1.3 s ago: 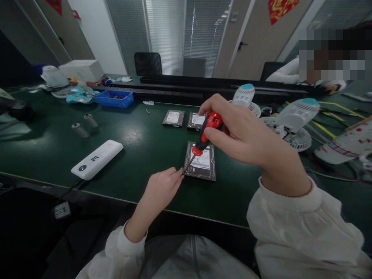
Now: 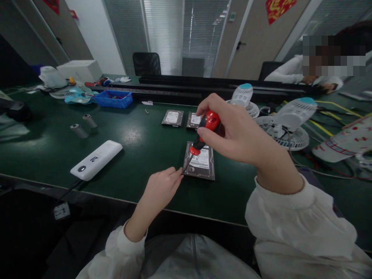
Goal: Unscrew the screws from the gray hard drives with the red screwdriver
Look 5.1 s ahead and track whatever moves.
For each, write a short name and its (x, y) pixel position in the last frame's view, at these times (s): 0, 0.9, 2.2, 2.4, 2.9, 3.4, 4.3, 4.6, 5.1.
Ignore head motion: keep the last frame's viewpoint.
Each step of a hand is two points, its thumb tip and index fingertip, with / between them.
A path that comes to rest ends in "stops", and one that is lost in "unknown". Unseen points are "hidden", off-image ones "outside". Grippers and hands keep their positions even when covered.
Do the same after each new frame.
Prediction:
right hand: (199, 131)/(198, 119) (190, 132)/(195, 117) (196, 134)/(197, 124) (196, 134)/(198, 123) (203, 130)/(195, 120) (198, 134)/(190, 121) (197, 131)/(192, 118) (191, 130)/(195, 112) (193, 130)/(198, 115)

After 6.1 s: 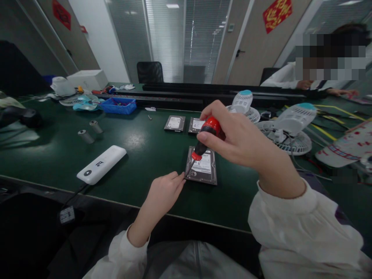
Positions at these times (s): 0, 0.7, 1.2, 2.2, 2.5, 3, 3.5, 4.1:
right hand: (197, 136)/(201, 123) (194, 139)/(199, 129) (206, 133)/(201, 122) (193, 138)/(202, 126) (201, 135)/(195, 121) (192, 132)/(194, 125) (192, 139)/(194, 122) (192, 143)/(196, 121)

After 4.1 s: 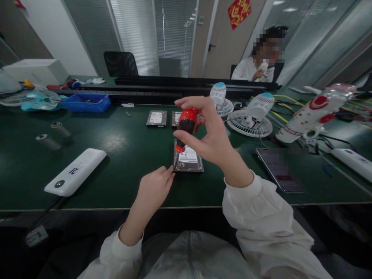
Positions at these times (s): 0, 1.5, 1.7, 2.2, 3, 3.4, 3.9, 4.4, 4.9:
right hand: (177, 133)/(179, 110) (191, 126)/(182, 100) (184, 130)/(184, 106) (189, 131)/(183, 100) (190, 131)/(183, 105) (192, 134)/(185, 104) (194, 131)/(186, 99) (187, 131)/(189, 99) (185, 132)/(191, 107)

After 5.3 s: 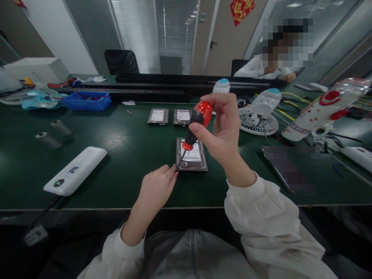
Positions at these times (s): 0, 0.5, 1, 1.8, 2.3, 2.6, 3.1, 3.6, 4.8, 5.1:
red and black screwdriver: (191, 138) (189, 137) (189, 138) (193, 139) (188, 137) (186, 136) (185, 137) (189, 140) (187, 137) (183, 136)
right hand: (191, 126)/(199, 101) (200, 121)/(201, 101) (201, 122)/(196, 101) (193, 122)/(208, 104) (198, 124)/(192, 92) (199, 122)/(191, 91) (194, 122)/(188, 95) (190, 124)/(192, 104) (190, 119)/(185, 101) (191, 122)/(173, 96)

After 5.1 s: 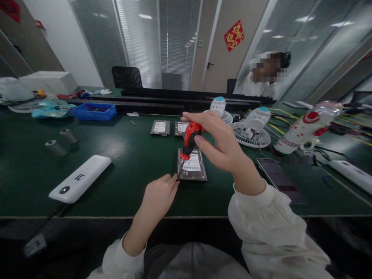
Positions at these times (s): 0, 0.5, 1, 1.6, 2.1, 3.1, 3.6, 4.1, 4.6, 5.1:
red and black screwdriver: (188, 149) (186, 147) (187, 148) (192, 150) (193, 149) (195, 151) (194, 150) (194, 150) (198, 149) (233, 145)
right hand: (195, 137)/(181, 117) (190, 134)/(179, 124) (179, 141)/(184, 128) (182, 135)/(187, 123) (185, 136)/(189, 125) (191, 140)/(193, 132) (188, 139)/(192, 127) (191, 141)/(188, 125) (196, 136)/(199, 133) (236, 150)/(237, 138)

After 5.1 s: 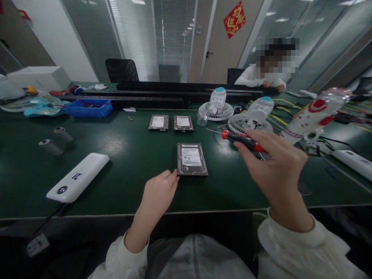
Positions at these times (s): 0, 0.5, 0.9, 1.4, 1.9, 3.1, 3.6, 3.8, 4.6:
red and black screwdriver: (235, 137) (224, 169) (224, 167) (223, 163) (226, 163) (218, 165) stops
left hand: (176, 178)/(177, 172) (176, 178)/(177, 173) (176, 178)/(177, 172) (176, 178)/(177, 172) (176, 178)/(177, 172) (176, 178)/(177, 172) (176, 178)/(176, 172) (176, 178)/(176, 172) (170, 167)/(173, 170)
right hand: (238, 143)/(239, 130) (226, 177)/(227, 166) (226, 175)/(227, 174) (225, 167)/(227, 170) (226, 171)/(229, 171) (223, 135)/(227, 131) (223, 136)/(227, 131) unknown

